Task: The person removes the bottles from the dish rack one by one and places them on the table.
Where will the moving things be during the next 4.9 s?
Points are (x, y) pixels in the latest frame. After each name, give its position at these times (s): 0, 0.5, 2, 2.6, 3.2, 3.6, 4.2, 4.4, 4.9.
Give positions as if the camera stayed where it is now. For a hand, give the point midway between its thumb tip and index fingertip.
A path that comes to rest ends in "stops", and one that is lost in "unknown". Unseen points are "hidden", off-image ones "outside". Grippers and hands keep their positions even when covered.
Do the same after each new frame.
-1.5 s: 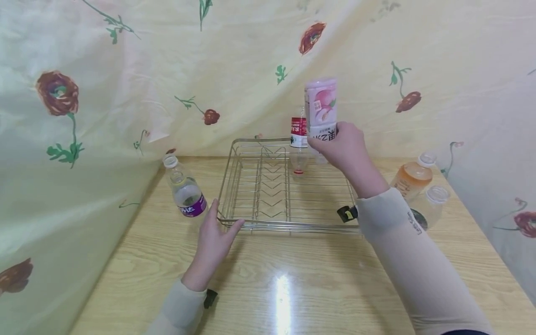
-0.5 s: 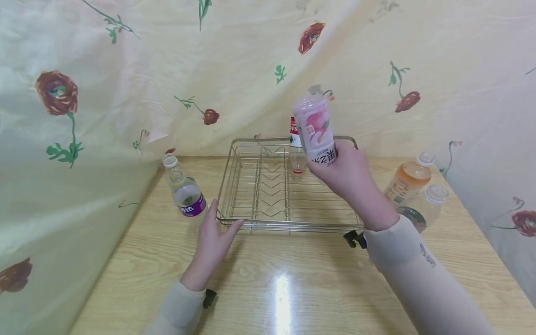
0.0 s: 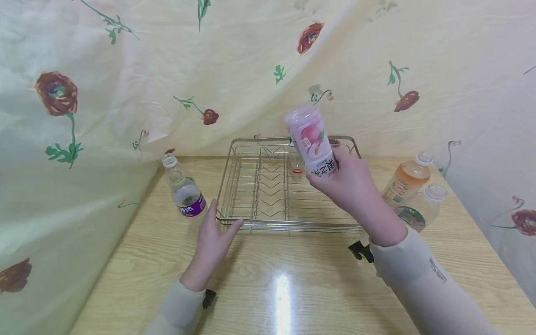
plastic bottle with pink peach label: (316, 150) (313, 161) (310, 186) (307, 192) (306, 201) (302, 206) (298, 212) (296, 216) (293, 224)
right hand: (323, 168) (322, 178) (328, 195) (327, 201) (327, 208) (326, 212) (322, 218) (321, 220) (316, 226)

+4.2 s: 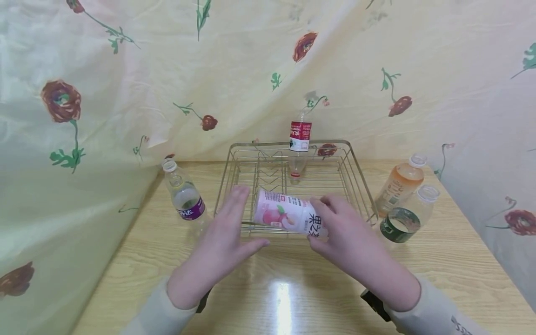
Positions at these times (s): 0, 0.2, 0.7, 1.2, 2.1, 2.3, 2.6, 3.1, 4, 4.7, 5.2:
plastic bottle with pink peach label: (296, 214) (293, 217) (291, 225) (293, 227) (286, 223) (283, 222) (278, 222) (261, 219) (235, 223) (214, 231) (210, 235)
left hand: (267, 216) (276, 218) (293, 226) (290, 218) (281, 220) (278, 221) (274, 221) (259, 225) (236, 233) (223, 239) (218, 241)
right hand: (319, 219) (317, 221) (313, 227) (313, 228) (312, 219) (318, 213) (337, 204) (359, 203) (364, 209) (370, 212) (369, 210)

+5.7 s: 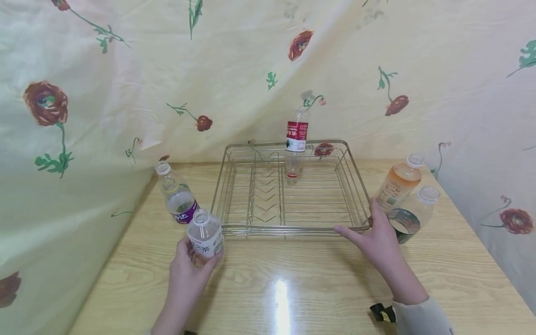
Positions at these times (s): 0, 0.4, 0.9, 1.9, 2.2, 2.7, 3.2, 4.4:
left hand: (216, 246) (216, 246) (215, 248) (209, 246) (201, 241) (195, 226) (198, 209) (249, 192)

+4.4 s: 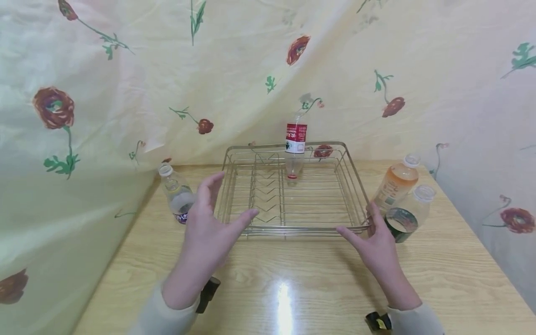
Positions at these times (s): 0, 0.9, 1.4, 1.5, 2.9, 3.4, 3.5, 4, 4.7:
left hand: (249, 191) (279, 166) (289, 153) (290, 152) (297, 148) (303, 149) stops

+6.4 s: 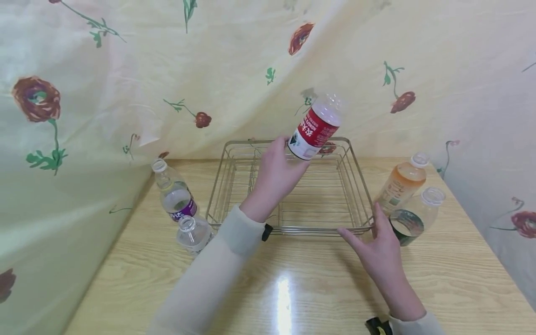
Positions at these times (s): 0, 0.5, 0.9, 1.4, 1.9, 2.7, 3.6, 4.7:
clear water bottle with red and white label: (308, 138) (306, 159) (302, 176) (303, 192) (304, 201) (307, 214) (320, 220) (367, 220)
left hand: (312, 149) (304, 168) (300, 184) (297, 196) (295, 200) (300, 211) (307, 217) (269, 227)
right hand: (369, 215) (367, 215) (367, 216) (365, 216) (359, 215) (334, 217) (341, 226) (376, 227)

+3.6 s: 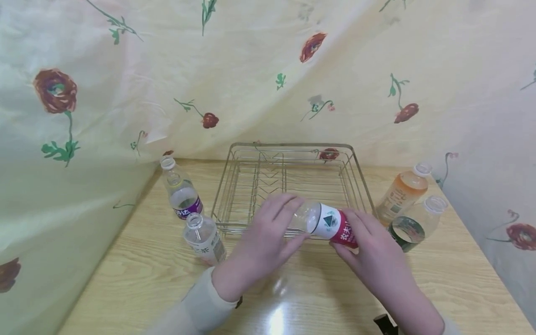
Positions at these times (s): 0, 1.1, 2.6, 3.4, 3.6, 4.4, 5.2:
clear water bottle with red and white label: (327, 221) (373, 224) (381, 247) stops
left hand: (315, 218) (274, 228) (271, 228) stops
right hand: (346, 229) (381, 231) (374, 252) (387, 248) (397, 245) (416, 242) (420, 225)

